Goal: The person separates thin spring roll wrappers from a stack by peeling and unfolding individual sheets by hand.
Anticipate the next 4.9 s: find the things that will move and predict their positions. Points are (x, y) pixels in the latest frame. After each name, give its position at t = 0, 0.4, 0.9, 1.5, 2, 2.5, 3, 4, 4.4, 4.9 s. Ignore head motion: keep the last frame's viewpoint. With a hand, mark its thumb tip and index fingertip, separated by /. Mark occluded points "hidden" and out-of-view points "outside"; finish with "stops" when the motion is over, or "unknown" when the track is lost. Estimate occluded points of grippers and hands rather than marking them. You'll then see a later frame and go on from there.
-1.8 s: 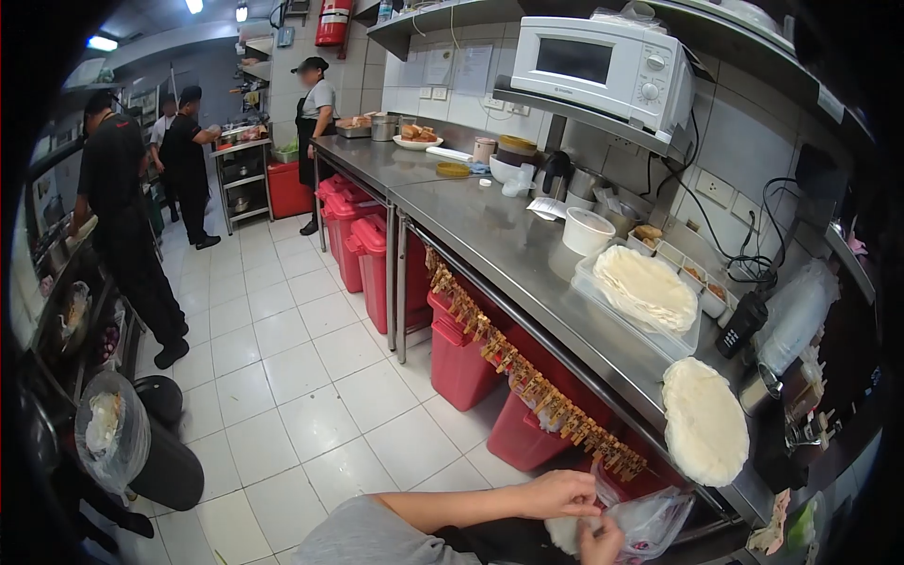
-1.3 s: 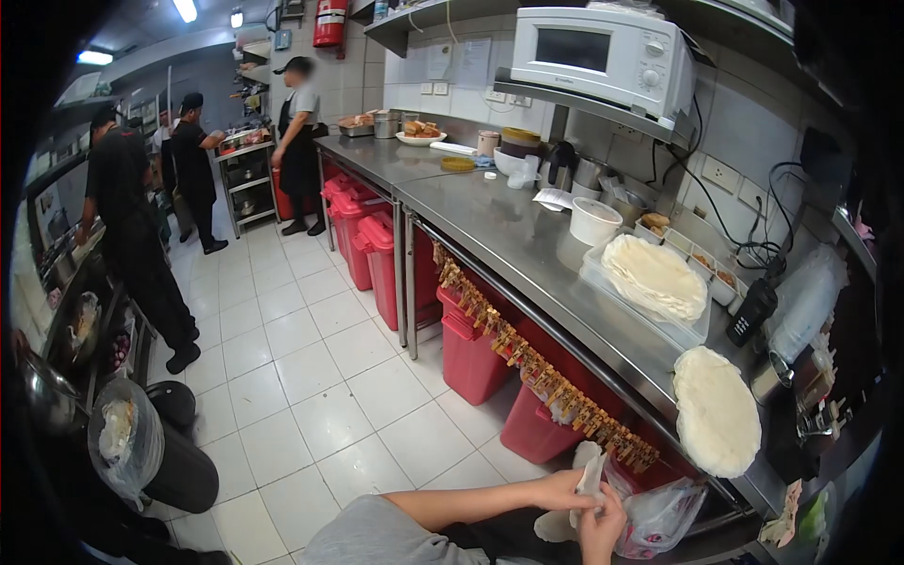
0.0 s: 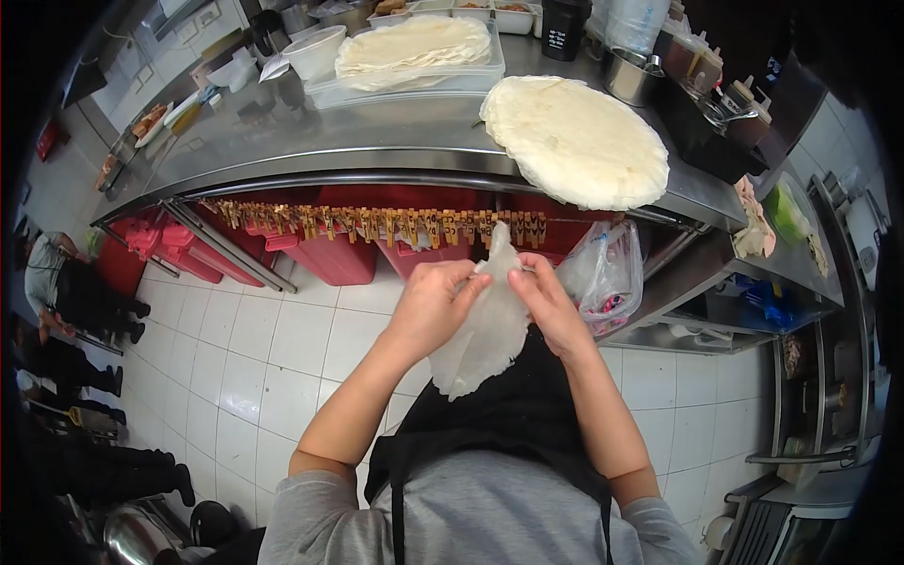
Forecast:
thin spring roll wrapper: (484, 322) (491, 291) (503, 314) (512, 262) (497, 318) (487, 309) (507, 319) (504, 347) (494, 292) (513, 315)
left hand: (487, 276)/(474, 283) (445, 256)/(441, 272) (500, 248)/(497, 264) (438, 235)/(438, 246) (488, 266)/(483, 271) (443, 246)/(432, 249) (483, 272)/(489, 259) (476, 271)/(475, 287) (440, 253)/(442, 264) (495, 283)/(488, 289)
right hand: (508, 273)/(511, 261) (545, 252)/(529, 270) (519, 293)/(522, 287) (592, 239)/(586, 259) (547, 285)/(541, 255) (545, 267)/(557, 279) (517, 294)/(527, 298) (483, 290)/(494, 278) (544, 249)/(546, 262) (521, 274)/(523, 258)

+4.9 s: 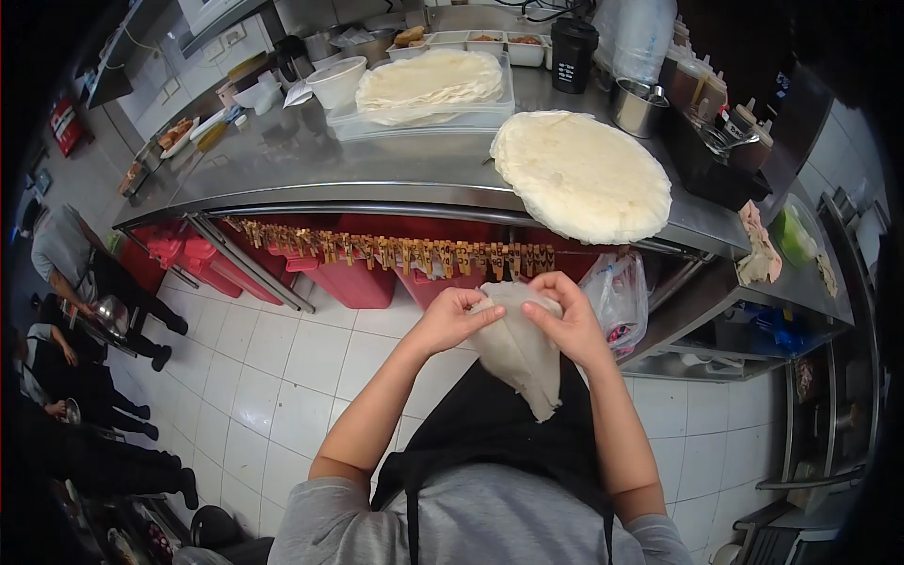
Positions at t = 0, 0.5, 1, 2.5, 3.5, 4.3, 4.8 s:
thin spring roll wrapper: (517, 343) (512, 325) (506, 336) (519, 340) (505, 348) (507, 352) (510, 329)
left hand: (501, 313)/(495, 319) (480, 309)/(475, 317) (505, 314)/(501, 317) (504, 316)/(496, 319) (514, 320)/(503, 316) (502, 304)/(495, 302) (491, 296)/(484, 298)
right hand: (524, 305)/(527, 290) (542, 291)/(546, 298) (517, 304)/(527, 301) (525, 320)/(527, 319) (512, 323)/(522, 312) (513, 317)/(519, 310) (526, 299)/(526, 301)

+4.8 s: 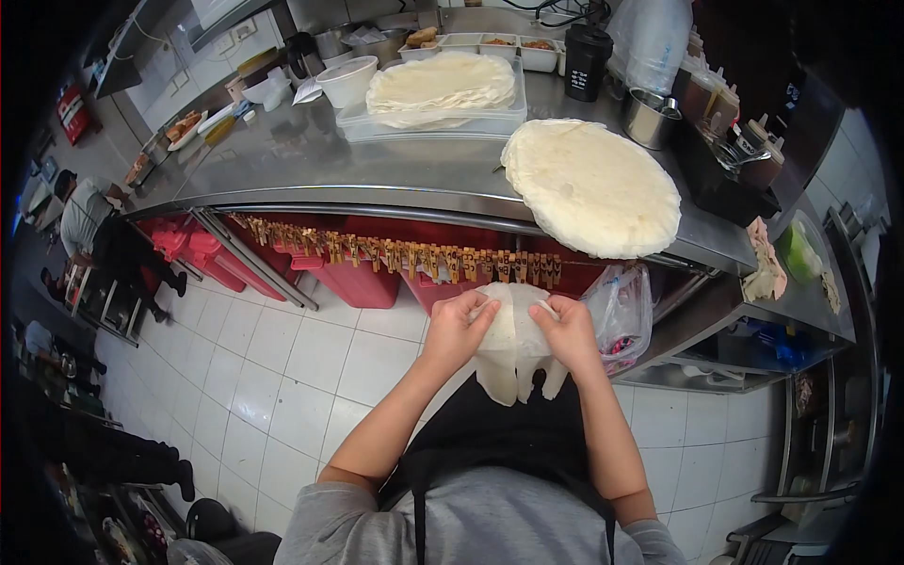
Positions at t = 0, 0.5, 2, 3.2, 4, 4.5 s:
thin spring roll wrapper: (514, 339) (521, 351) (676, 402) (604, 180) (428, 18) (421, 69)
left hand: (497, 305)/(490, 307) (513, 308)/(510, 314) (553, 120)/(555, 126) (564, 147)/(590, 115) (375, 37)/(384, 17) (374, 104)/(388, 74)
right hand: (531, 310)/(531, 311) (523, 307)/(527, 310) (688, 378)/(673, 354) (666, 189)/(688, 142) (491, 37)/(484, 28) (473, 111)/(466, 84)

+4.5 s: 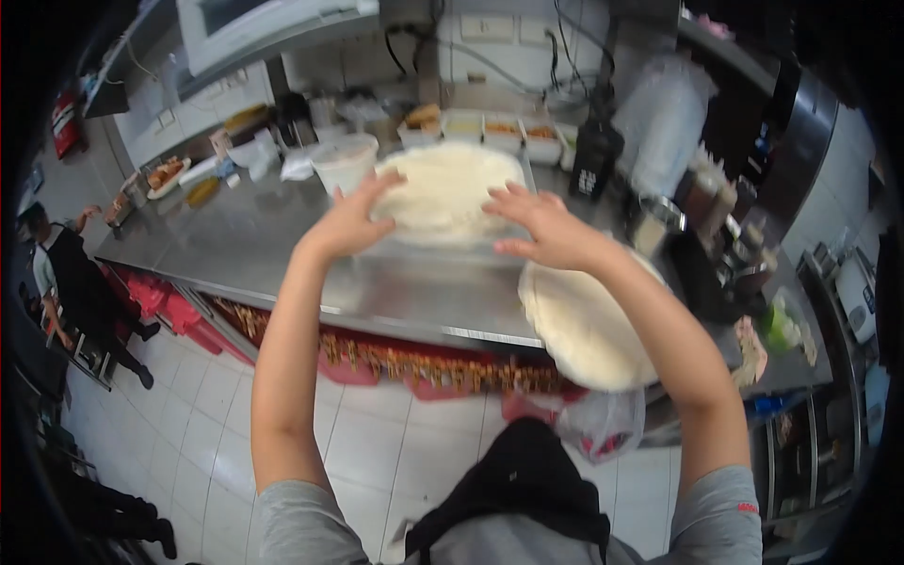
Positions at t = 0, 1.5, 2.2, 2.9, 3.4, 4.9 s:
thin spring roll wrapper: (445, 191) (499, 246) stops
left hand: (386, 221)/(402, 182) (500, 436)/(504, 421) (490, 458)/(489, 436) outside outside outside
right hand: (499, 245)/(490, 209) (568, 482)/(578, 468) (545, 496)/(537, 471) (510, 497)/(503, 473) (535, 460)/(535, 439) (551, 442)/(557, 427)

